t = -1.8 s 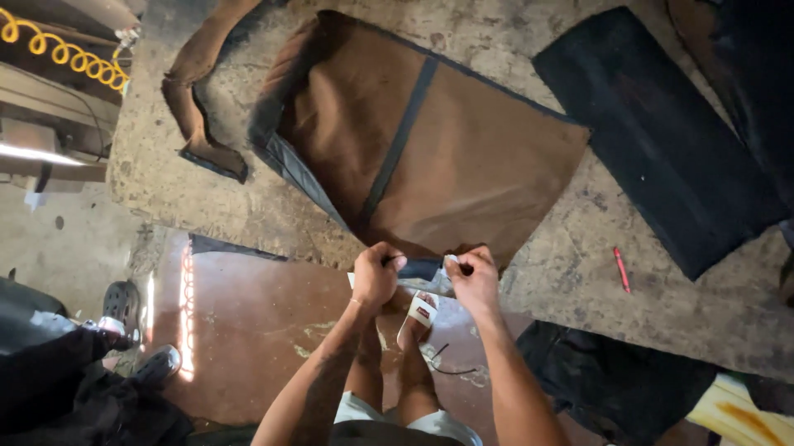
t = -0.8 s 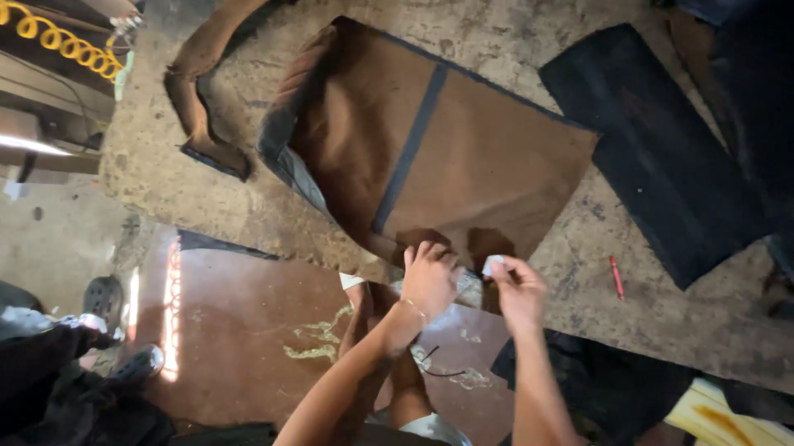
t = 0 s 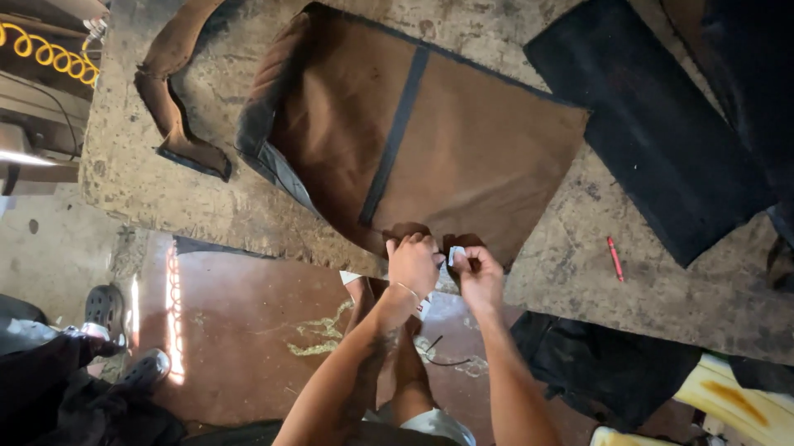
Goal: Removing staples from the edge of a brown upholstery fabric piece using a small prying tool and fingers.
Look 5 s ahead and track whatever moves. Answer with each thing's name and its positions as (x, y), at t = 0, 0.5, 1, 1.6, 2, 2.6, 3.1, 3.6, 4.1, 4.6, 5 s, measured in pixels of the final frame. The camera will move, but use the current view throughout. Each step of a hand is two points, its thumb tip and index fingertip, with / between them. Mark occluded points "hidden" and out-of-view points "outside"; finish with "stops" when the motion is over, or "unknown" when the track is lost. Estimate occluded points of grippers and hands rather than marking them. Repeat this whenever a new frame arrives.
small silver prying blade: (455, 255) (452, 256) (451, 256) (442, 251) (439, 253) (430, 256) (430, 245) (427, 253) (425, 253) (420, 251) (458, 254)
left hand: (441, 259)/(434, 254) (435, 258)/(437, 256) (416, 245)/(412, 244) (413, 244)/(414, 243) (392, 236)/(394, 234) (382, 241)/(382, 235) (413, 254)/(414, 251) (408, 246)/(407, 244) (394, 244)/(393, 241) (397, 242)/(395, 238) (403, 259)/(411, 254)
right hand: (459, 252)/(461, 254) (453, 256)/(455, 259) (453, 255)/(455, 256) (445, 249)/(446, 252) (440, 251)/(444, 251) (433, 257)/(437, 254) (434, 243)/(437, 241) (426, 251)/(428, 248) (424, 251)/(427, 248) (418, 252)/(422, 249) (460, 254)/(464, 248)

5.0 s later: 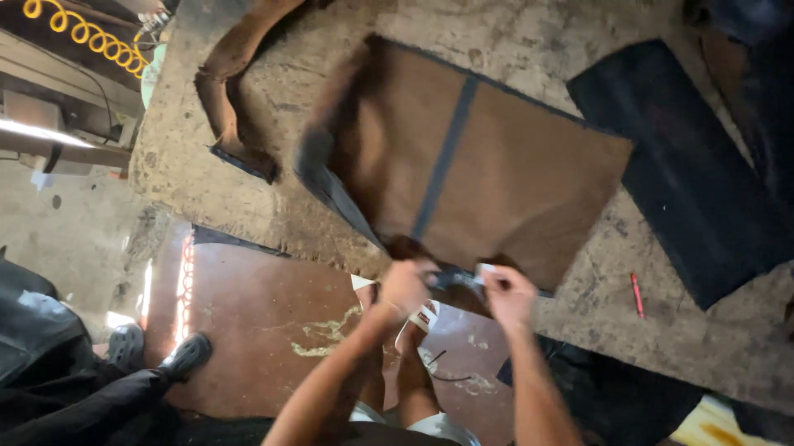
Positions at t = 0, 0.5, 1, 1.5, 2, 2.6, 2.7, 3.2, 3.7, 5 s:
brown upholstery cover with black trim: (459, 161) (470, 174) stops
small silver prying blade: (484, 273) (489, 274) (480, 283) (471, 274) (471, 279) (464, 270) (460, 273) (496, 271) (458, 262) (449, 265)
left hand: (432, 273)/(439, 269) (469, 282)/(468, 280) (455, 271)/(460, 269) (446, 274)/(449, 271) (425, 268)/(430, 268) (426, 266)/(429, 264) (420, 263)/(423, 262) (411, 280)/(412, 267) (443, 277)/(438, 267) (426, 261)/(430, 259)
right hand: (486, 273)/(491, 268) (491, 273)/(494, 271) (483, 281)/(485, 278) (475, 275)/(477, 273) (473, 277)/(476, 275) (464, 273)/(469, 272) (461, 274)/(465, 272) (493, 270)/(497, 268) (461, 261)/(464, 260) (450, 265)/(453, 264)

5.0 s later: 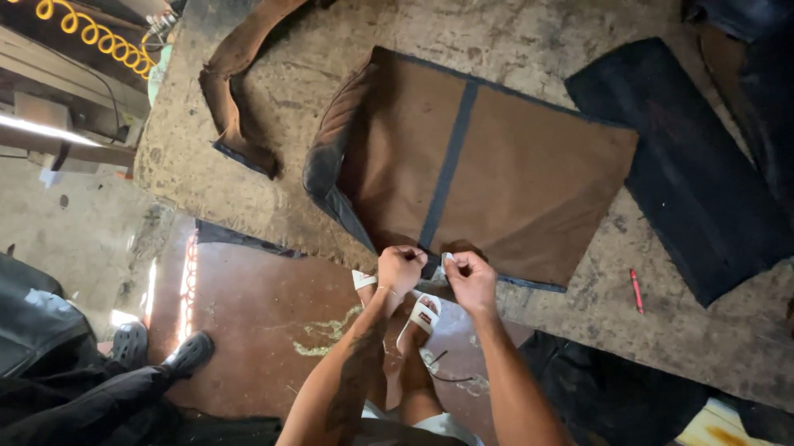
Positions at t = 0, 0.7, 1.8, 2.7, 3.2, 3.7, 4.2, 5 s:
small silver prying blade: (447, 260) (439, 257) (517, 259) (441, 262) (439, 265) (437, 264) (432, 263) (429, 262)
left hand: (424, 256)/(428, 254) (413, 253)/(415, 249) (329, 203)/(306, 175) (428, 267)/(429, 265) (421, 263)/(424, 261) (410, 261)/(414, 259) (419, 264)/(421, 261) (413, 260)/(416, 257)
right hand: (447, 260)/(451, 259) (442, 256)/(446, 254) (521, 256)/(523, 256) (439, 264)/(443, 262) (440, 265)/(443, 265) (436, 265)/(440, 262) stops

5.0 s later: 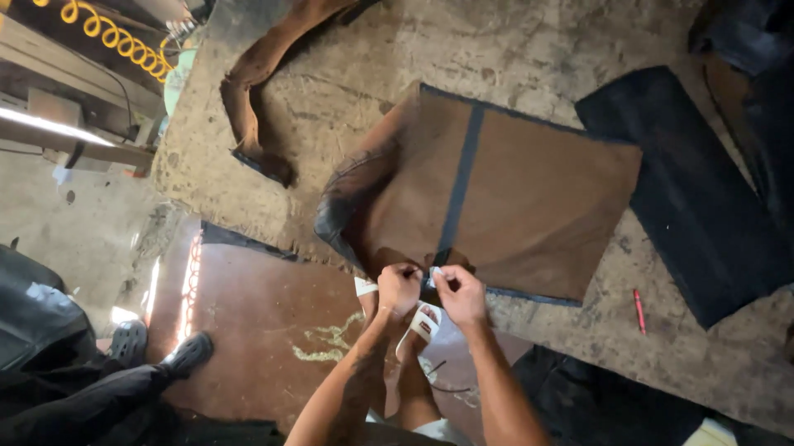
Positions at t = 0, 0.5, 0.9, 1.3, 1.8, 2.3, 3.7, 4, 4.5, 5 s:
brown upholstery cover with black trim: (478, 195) (475, 198) (475, 196) (477, 197) (481, 199) (478, 197) (486, 197) (492, 197) stops
small silver prying blade: (434, 275) (432, 278) (439, 269) (431, 274) (430, 273) (421, 279) (461, 266) (501, 221) (448, 283) (446, 282)
left hand: (418, 272)/(421, 270) (413, 271)/(415, 269) (416, 274)/(412, 270) (416, 273)/(414, 272) (398, 271)/(399, 270) (396, 268)/(395, 267) (431, 282)/(437, 280) (437, 286)/(438, 283) (433, 282)/(436, 280) (432, 281)/(436, 281)
right hand: (436, 275)/(440, 273) (431, 277)/(435, 275) (438, 272)/(443, 269) (428, 274)/(433, 274) (427, 275)/(431, 272) (419, 278)/(423, 274) (464, 261)/(468, 258) (499, 223)/(496, 218) (448, 280)/(451, 277) (444, 282)/(446, 277)

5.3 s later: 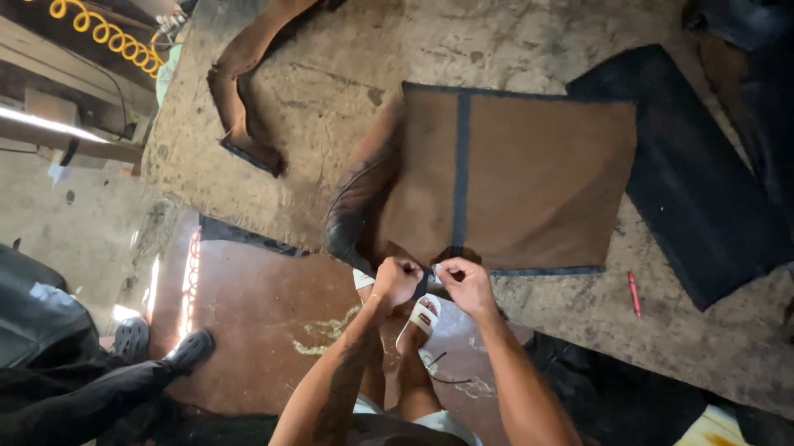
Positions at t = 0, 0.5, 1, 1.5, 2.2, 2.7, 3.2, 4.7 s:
small silver prying blade: (437, 271) (434, 278) (429, 270) (428, 272) (423, 270) (422, 267) (418, 270) (576, 267)
left hand: (420, 270)/(423, 271) (409, 269)/(414, 270) (412, 267)/(415, 267) (410, 269)/(415, 269) (401, 270)/(406, 268) (391, 268)/(395, 267) (392, 268)/(394, 268) (348, 228)/(331, 204)
right hand: (436, 272)/(438, 267) (434, 273)/(434, 268) (429, 267)/(432, 263) (428, 271)/(430, 266) (419, 271)/(422, 266) (419, 266)/(422, 262) (414, 271)/(418, 267) (576, 260)/(580, 260)

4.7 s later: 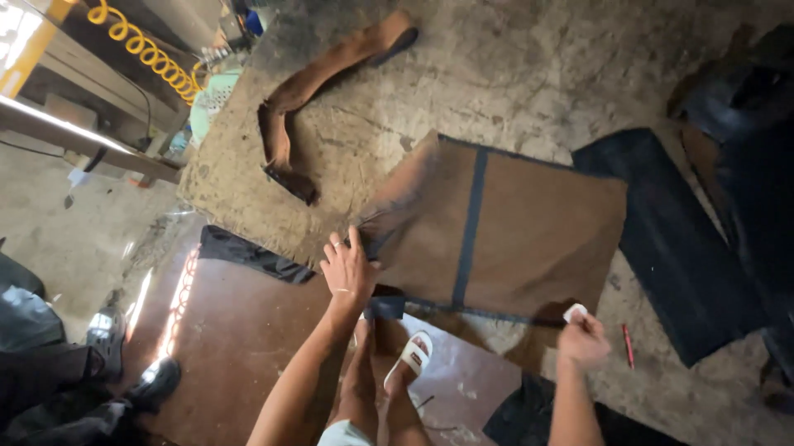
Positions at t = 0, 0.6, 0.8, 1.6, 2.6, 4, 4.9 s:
brown upholstery cover with black trim: (491, 233) (496, 237) (493, 233) (484, 226) (485, 223) (476, 222) (478, 231)
small silver prying blade: (574, 313) (574, 268) (478, 294) (476, 300) (415, 302) (398, 294) (394, 301)
left hand: (371, 260)/(357, 237) (390, 274)/(390, 251) (414, 271)/(409, 254) (422, 307)/(411, 299) (408, 309)/(406, 303) (379, 295)/(383, 292) (354, 291)/(356, 285)
right hand: (574, 307)/(578, 308) (569, 271)/(575, 267) (488, 296)/(490, 291) (481, 299)/(487, 295) (411, 303)/(414, 302) (399, 297)/(401, 294) (398, 302)/(397, 297)

